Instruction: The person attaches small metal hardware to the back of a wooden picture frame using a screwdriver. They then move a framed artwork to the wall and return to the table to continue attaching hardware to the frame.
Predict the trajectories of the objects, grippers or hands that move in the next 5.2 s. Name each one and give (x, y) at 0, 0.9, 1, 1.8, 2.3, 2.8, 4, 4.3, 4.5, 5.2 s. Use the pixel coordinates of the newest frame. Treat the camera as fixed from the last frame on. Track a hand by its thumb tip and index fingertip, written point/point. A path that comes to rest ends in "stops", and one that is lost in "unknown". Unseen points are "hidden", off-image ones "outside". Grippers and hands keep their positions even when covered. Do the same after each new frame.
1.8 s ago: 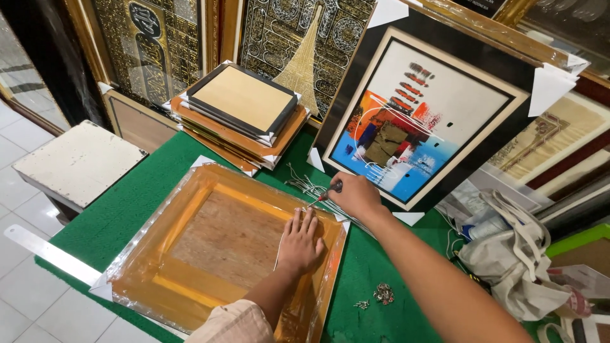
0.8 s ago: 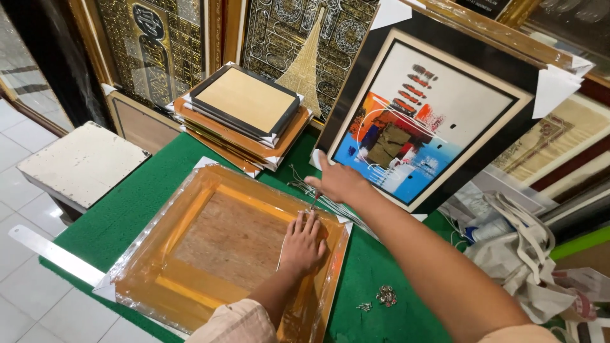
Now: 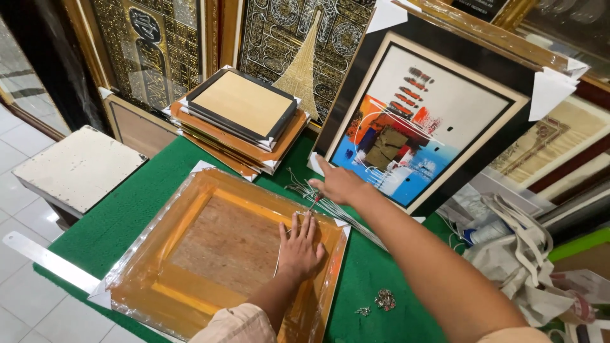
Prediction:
right hand: (312, 183)/(319, 166) (323, 184)/(337, 176) (323, 182)/(339, 187) (314, 186)/(329, 183) (327, 201)/(318, 198) (314, 187)/(327, 190) (323, 196)/(308, 184) (322, 181)/(337, 191) (321, 197)/(324, 199) (322, 196)/(329, 195)

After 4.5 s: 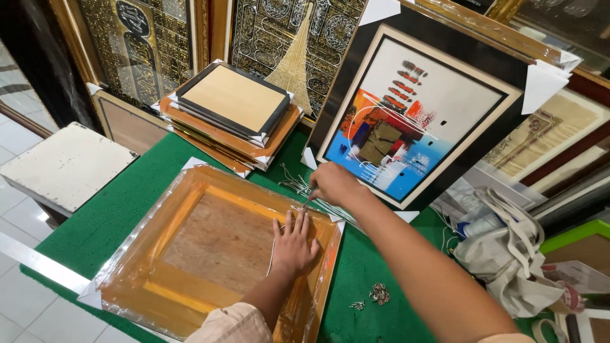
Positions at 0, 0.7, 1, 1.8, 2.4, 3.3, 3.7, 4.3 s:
right hand: (315, 192)/(318, 194) (315, 192)/(322, 190) (311, 199)/(305, 168) (297, 194)/(308, 151) (324, 190)/(311, 193) (301, 186)/(322, 160) (320, 192)/(314, 198) (316, 193)/(319, 193)

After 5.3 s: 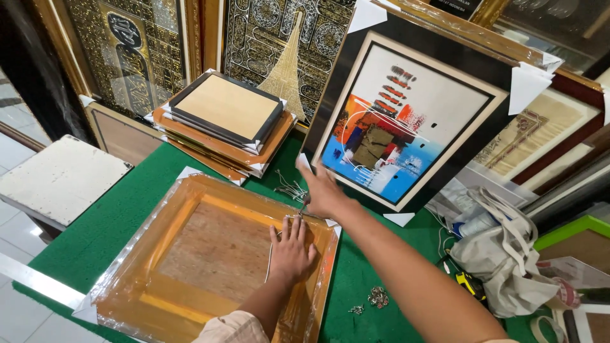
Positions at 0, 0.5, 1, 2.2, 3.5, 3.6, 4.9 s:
right hand: (303, 210)/(302, 170) (310, 199)/(309, 199) (305, 184)/(321, 185) (319, 201)/(292, 182) (312, 191)/(328, 199) (314, 196)/(316, 196) (314, 188)/(329, 196)

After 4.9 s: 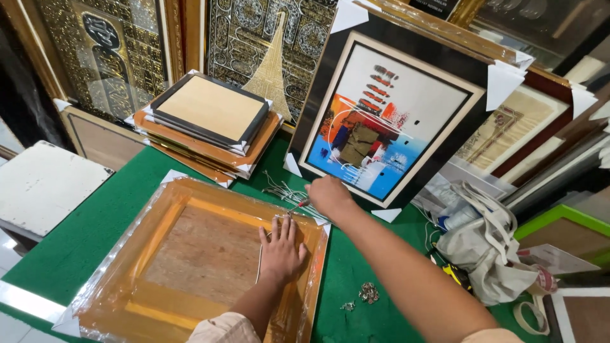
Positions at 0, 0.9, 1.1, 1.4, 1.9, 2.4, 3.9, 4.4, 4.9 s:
red and black screwdriver: (302, 203) (318, 190) (319, 218) (296, 210) (331, 219) (391, 247) (424, 271) stops
white hanging cord: (258, 265) (258, 265) (258, 265) (258, 265) (248, 315) outside outside outside outside
small metal hanger: (287, 214) (287, 220) (286, 221) (283, 219) (305, 216) (341, 243) (356, 260) (357, 253) (352, 246)
left hand: (304, 247)/(294, 221) (305, 244)/(293, 224) (306, 244)/(294, 224) (305, 243)/(292, 224) (309, 225)/(308, 220) (352, 261)/(340, 260) (371, 290)/(370, 297) (371, 276)/(370, 284) (362, 267)/(362, 272)
right hand: (304, 186)/(319, 193) (323, 196)/(322, 197) (309, 227)/(309, 222) (288, 218)/(289, 219) (314, 221)/(310, 220) (356, 254)/(360, 249) (377, 287)/(399, 280) (387, 278)/(384, 259) (383, 281)/(387, 248)

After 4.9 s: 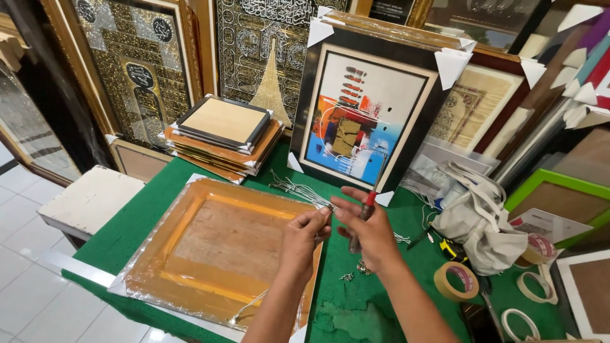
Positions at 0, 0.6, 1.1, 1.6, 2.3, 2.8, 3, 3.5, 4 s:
red and black screwdriver: (369, 202) (364, 205) (374, 257) (376, 252) (268, 298) (254, 308) (241, 317) (234, 319) (228, 318)
white hanging cord: (253, 301) (252, 305) (253, 303) (285, 280) (254, 306) stops
small metal hanger: (330, 208) (329, 214) (280, 248) (272, 251) (275, 251) (275, 251) (275, 251) (275, 251) hidden
left hand: (327, 210)/(328, 216) (326, 214)/(325, 219) (289, 249)/(282, 251) (281, 247)/(270, 255) outside/(273, 334) (277, 342)/(254, 317) outside/(257, 322) outside/(256, 323) outside/(255, 324)
right hand: (336, 211)/(343, 191) (332, 224)/(342, 208) (353, 265)/(360, 260) (362, 260)/(363, 260) (282, 300)/(283, 285) (260, 309)/(259, 289) (247, 316)/(245, 295) (231, 324)/(231, 296) (225, 325)/(223, 294)

